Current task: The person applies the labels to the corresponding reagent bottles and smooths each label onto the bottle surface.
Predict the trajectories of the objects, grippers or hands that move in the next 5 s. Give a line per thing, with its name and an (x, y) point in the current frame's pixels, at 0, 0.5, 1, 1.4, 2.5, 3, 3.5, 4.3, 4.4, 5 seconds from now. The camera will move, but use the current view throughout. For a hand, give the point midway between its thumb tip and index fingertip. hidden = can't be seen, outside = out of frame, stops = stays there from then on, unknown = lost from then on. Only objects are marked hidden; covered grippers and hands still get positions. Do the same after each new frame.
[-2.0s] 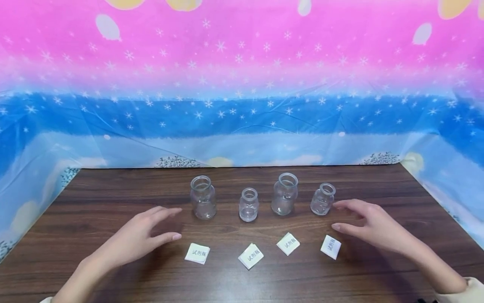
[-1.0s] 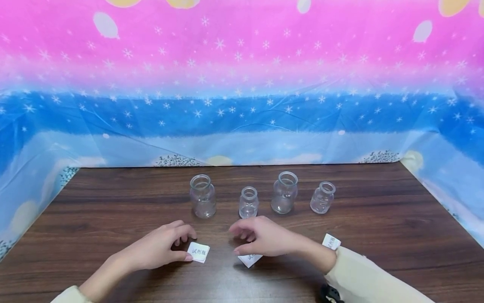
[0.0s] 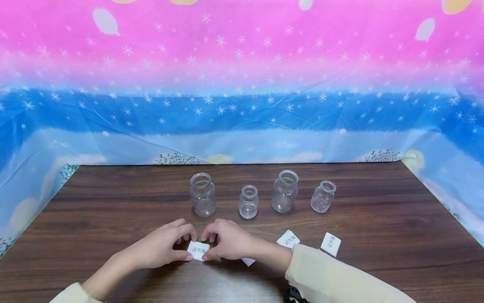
white handwritten label: (198, 251) (198, 251) (198, 251) (198, 251) (202, 243) (205, 241) (204, 237) (208, 234) (208, 234) (190, 233)
left hand: (193, 245) (193, 245) (193, 245) (193, 246) (194, 235) (195, 232) (195, 222) (205, 229) (205, 230) (183, 228)
right hand: (202, 246) (201, 247) (201, 250) (201, 249) (208, 239) (212, 233) (212, 230) (208, 228) (207, 228) (213, 229)

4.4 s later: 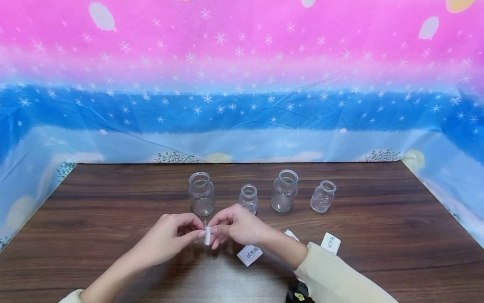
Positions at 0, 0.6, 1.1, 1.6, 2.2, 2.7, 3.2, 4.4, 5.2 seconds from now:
white handwritten label: (206, 235) (188, 233) (188, 233) (196, 230) (209, 227) (211, 227) (212, 225) (203, 211) (202, 208)
white label backing paper: (209, 236) (208, 236) (206, 251) stops
left hand: (204, 230) (182, 229) (180, 228) (188, 226) (207, 226) (202, 225) (201, 221) (193, 210) (191, 207)
right hand: (206, 228) (212, 229) (211, 237) (212, 226) (209, 225) (212, 225) (216, 222) (210, 209) (209, 204)

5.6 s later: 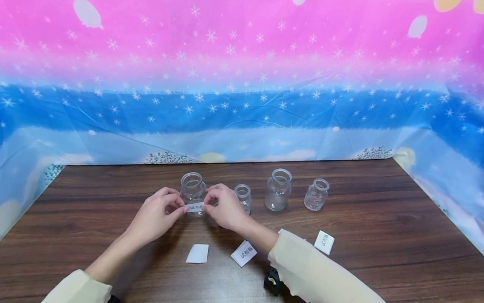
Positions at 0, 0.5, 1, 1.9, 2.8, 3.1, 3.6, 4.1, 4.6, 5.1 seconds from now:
left hand: (184, 207) (180, 198) (181, 197) (183, 202) (183, 199) (182, 199) (187, 222) (226, 242) (238, 252) (235, 248)
right hand: (201, 204) (201, 202) (198, 196) (198, 198) (197, 195) (200, 195) (235, 232) (243, 240) stops

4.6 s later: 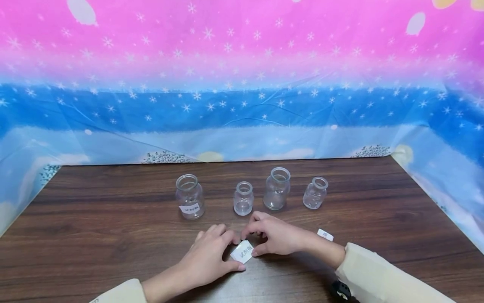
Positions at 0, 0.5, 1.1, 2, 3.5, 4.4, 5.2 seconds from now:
white handwritten label: (243, 252) (244, 250) (246, 250) (246, 250) (250, 240) (250, 243) (266, 225)
left hand: (237, 251) (234, 247) (235, 245) (235, 243) (236, 234) (242, 236) (231, 224)
right hand: (242, 242) (245, 242) (249, 244) (249, 244) (253, 232) (247, 235) (266, 218)

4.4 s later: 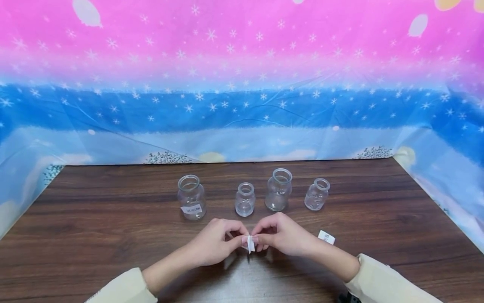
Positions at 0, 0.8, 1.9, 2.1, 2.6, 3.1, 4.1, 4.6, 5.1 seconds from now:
white handwritten label: (252, 243) (267, 226) (253, 221) (252, 221) (248, 216) stops
left hand: (243, 237) (232, 224) (242, 217) (242, 217) (238, 212) (234, 209) (235, 204) (238, 205) (238, 206)
right hand: (248, 236) (268, 219) (255, 219) (255, 221) (251, 215) (249, 211) (249, 210) (245, 205) (245, 208)

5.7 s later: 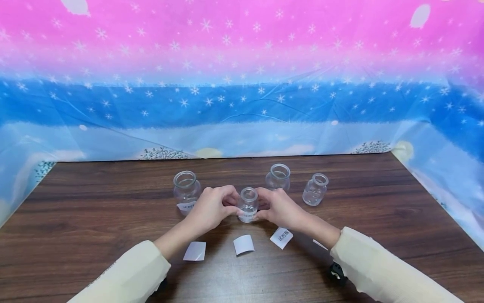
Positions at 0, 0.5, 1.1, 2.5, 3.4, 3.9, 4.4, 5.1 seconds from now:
left hand: (237, 205) (237, 207) (237, 208) (237, 205) (247, 220) (273, 236) stops
right hand: (245, 206) (245, 206) (246, 207) (245, 203) (280, 223) (277, 231) stops

